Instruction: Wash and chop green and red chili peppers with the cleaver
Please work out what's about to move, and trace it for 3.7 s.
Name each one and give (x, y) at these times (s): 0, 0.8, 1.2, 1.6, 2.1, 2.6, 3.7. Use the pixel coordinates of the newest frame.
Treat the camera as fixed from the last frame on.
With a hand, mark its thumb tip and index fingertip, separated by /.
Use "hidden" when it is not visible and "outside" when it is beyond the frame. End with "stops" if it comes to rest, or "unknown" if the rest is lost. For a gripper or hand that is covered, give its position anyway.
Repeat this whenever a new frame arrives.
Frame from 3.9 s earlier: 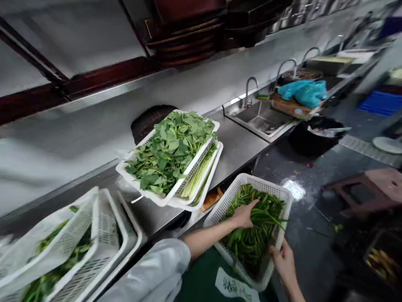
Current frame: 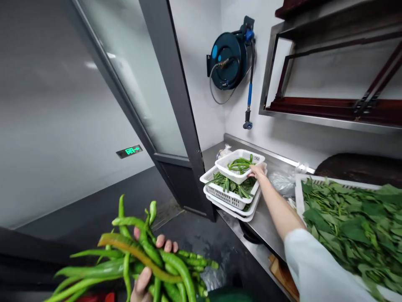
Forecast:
small white perforated basket: (239, 165) outside hidden hidden hidden hidden hidden

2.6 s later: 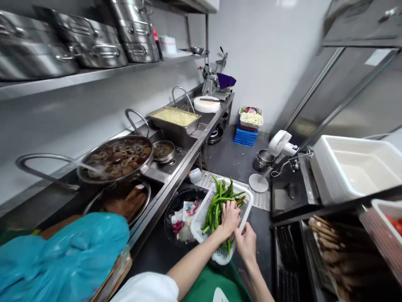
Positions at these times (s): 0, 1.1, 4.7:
bunch of green chili peppers: (220, 208) (213, 111) (195, 124)
small white perforated basket: (221, 218) (214, 112) (195, 125)
left hand: (237, 215)/(239, 215) (215, 137)/(215, 139) (201, 126)/(195, 127)
right hand: (236, 226)/(237, 229) (220, 113)/(220, 114) (201, 126)/(201, 127)

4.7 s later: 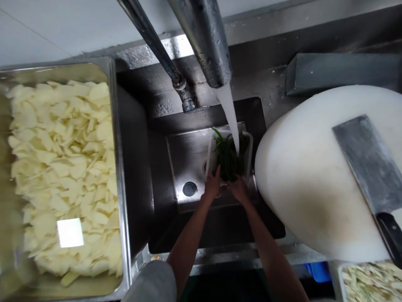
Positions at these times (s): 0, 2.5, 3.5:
left hand: (226, 184)/(219, 166) (225, 160)/(221, 152) (237, 178)/(231, 157)
right hand: (229, 180)/(234, 174) (238, 158)/(239, 156) (222, 163)/(225, 156)

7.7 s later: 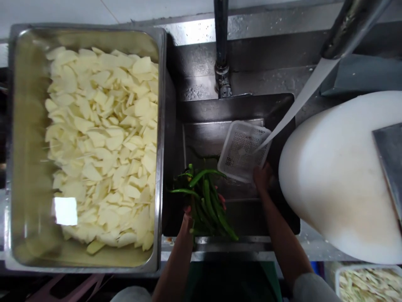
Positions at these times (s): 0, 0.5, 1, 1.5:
bunch of green chili peppers: hidden (211, 181) (205, 172) (210, 185)

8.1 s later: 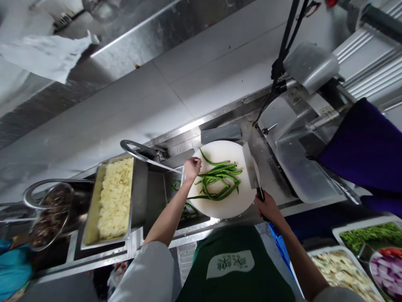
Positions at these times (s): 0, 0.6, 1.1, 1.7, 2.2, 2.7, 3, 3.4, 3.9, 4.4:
bunch of green chili peppers: (219, 179) (221, 184) (210, 179) (210, 179) (211, 178) (215, 183) (219, 174) (212, 175) (213, 175) (214, 172)
cleaver with black handle: (243, 168) (233, 169) (241, 168) (245, 167) stops
left hand: (207, 159)/(206, 159) (223, 196)/(219, 173) (227, 210)/(233, 210) (187, 200)/(186, 198) (231, 191)/(235, 185) (226, 178)/(228, 173) (210, 171)/(207, 171) (203, 194)/(202, 193) (209, 191)/(210, 184) (226, 184)/(221, 173)

